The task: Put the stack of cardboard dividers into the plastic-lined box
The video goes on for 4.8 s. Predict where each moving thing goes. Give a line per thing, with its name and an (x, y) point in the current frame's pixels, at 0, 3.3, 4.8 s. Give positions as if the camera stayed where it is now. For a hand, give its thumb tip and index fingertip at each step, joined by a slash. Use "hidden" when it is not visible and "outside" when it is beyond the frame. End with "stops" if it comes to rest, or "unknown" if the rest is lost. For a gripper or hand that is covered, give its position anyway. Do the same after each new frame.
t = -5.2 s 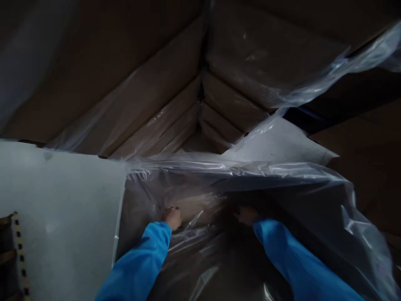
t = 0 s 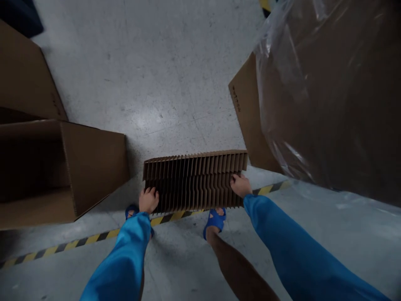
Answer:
stack of cardboard dividers: (195, 181) hidden outside

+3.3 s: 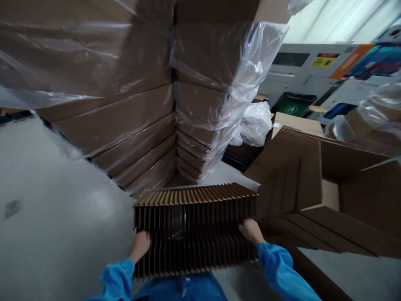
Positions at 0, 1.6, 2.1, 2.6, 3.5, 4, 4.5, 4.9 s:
stack of cardboard dividers: (195, 232) (187, 223) (187, 224) (187, 224) (190, 213) (186, 221) stops
right hand: (239, 222)/(239, 226) (219, 214)/(219, 217) unknown

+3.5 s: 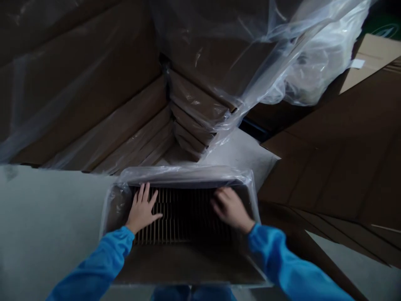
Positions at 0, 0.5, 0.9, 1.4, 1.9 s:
clear plastic box liner: (183, 224) (183, 224) (177, 224) (178, 232) (181, 230)
left hand: (160, 209)/(156, 190) (153, 223)/(146, 207) (93, 279)/(95, 291) (83, 267)/(84, 252) (110, 187)/(114, 186)
right hand: (215, 198)/(215, 189) (229, 230)/(236, 216) (264, 275)/(264, 284) (275, 258)/(276, 242) (247, 185)/(246, 187)

